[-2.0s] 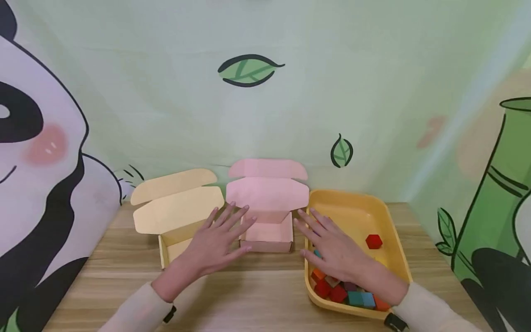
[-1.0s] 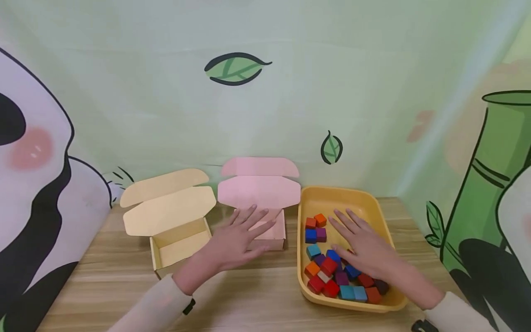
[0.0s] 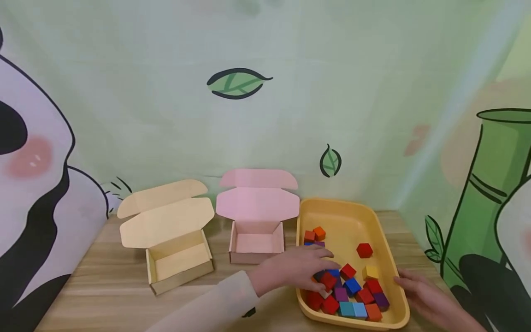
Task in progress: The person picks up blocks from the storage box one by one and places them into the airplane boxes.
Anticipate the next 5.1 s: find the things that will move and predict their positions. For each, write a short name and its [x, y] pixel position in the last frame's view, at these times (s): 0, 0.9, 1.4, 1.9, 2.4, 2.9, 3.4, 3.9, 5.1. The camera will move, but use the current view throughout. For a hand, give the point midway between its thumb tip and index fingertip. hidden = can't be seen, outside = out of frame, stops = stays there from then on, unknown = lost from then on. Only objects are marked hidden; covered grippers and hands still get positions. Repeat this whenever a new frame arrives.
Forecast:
red wooden cube: [329, 280] [329, 283] [327, 284] [324, 271] [300, 253] [250, 240] [202, 237] [182, 245] [174, 264]
left hand: [325, 270] [324, 280] [324, 278] [318, 264] [297, 250] [249, 237] [205, 234] [187, 241] [178, 258]

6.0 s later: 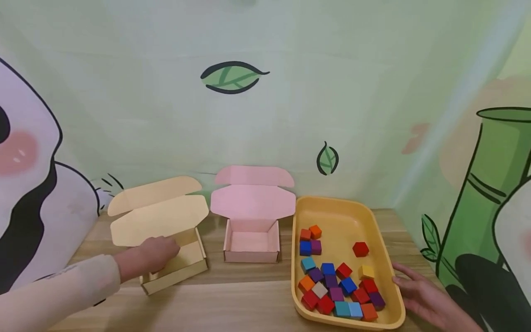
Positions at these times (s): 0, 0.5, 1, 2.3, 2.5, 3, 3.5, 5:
red wooden cube: [360, 249] [360, 249] [360, 249] [358, 254] [357, 247] [330, 231] [307, 223] [218, 231]

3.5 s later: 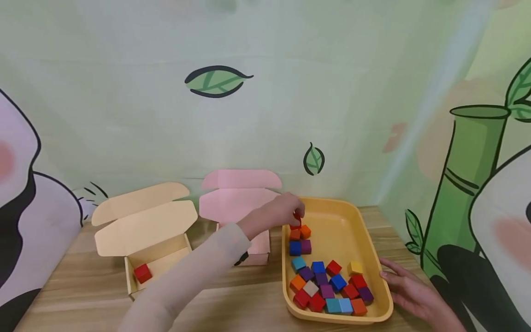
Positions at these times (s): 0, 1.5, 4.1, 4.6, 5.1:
red wooden cube: [295, 222] [208, 234] hidden [137, 265] [137, 265]
left hand: [295, 219] [213, 229] [152, 264] [182, 237] [292, 215]

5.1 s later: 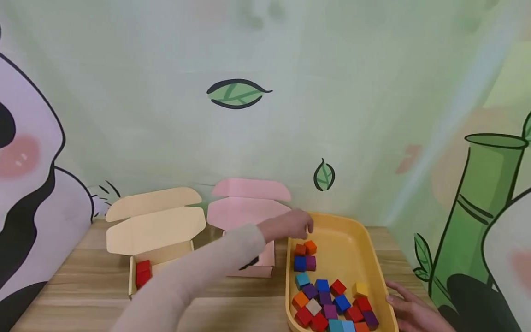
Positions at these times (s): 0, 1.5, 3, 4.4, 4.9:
orange wooden cube: [310, 247] [322, 246] [298, 213] [150, 281] [148, 285]
left hand: [299, 228] [316, 232] [293, 208] [159, 269] [153, 279]

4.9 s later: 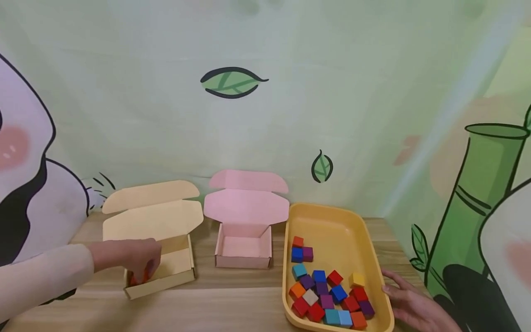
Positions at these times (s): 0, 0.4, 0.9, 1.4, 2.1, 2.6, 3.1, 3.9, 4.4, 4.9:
purple wooden cube: [308, 254] [308, 254] [308, 254] [308, 254] [317, 252] [324, 250] [342, 238] [319, 216] [234, 224] [173, 237]
left hand: [150, 272] [152, 268] [197, 244] [303, 239] [308, 243] [316, 242] [333, 230] [312, 215] [234, 219] [181, 233]

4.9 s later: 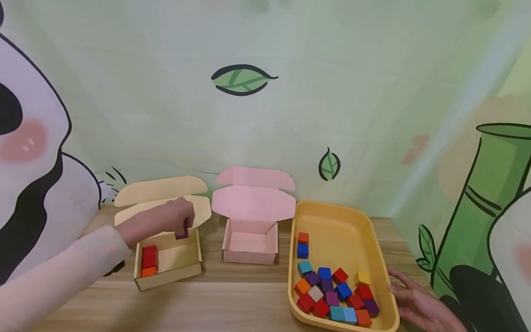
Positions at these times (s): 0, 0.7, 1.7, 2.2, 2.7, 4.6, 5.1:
purple wooden cube: [182, 231] [164, 257] hidden hidden hidden [161, 251] [161, 251]
left hand: [189, 228] [171, 251] [176, 245] [176, 246] [227, 226] [308, 226] [313, 217]

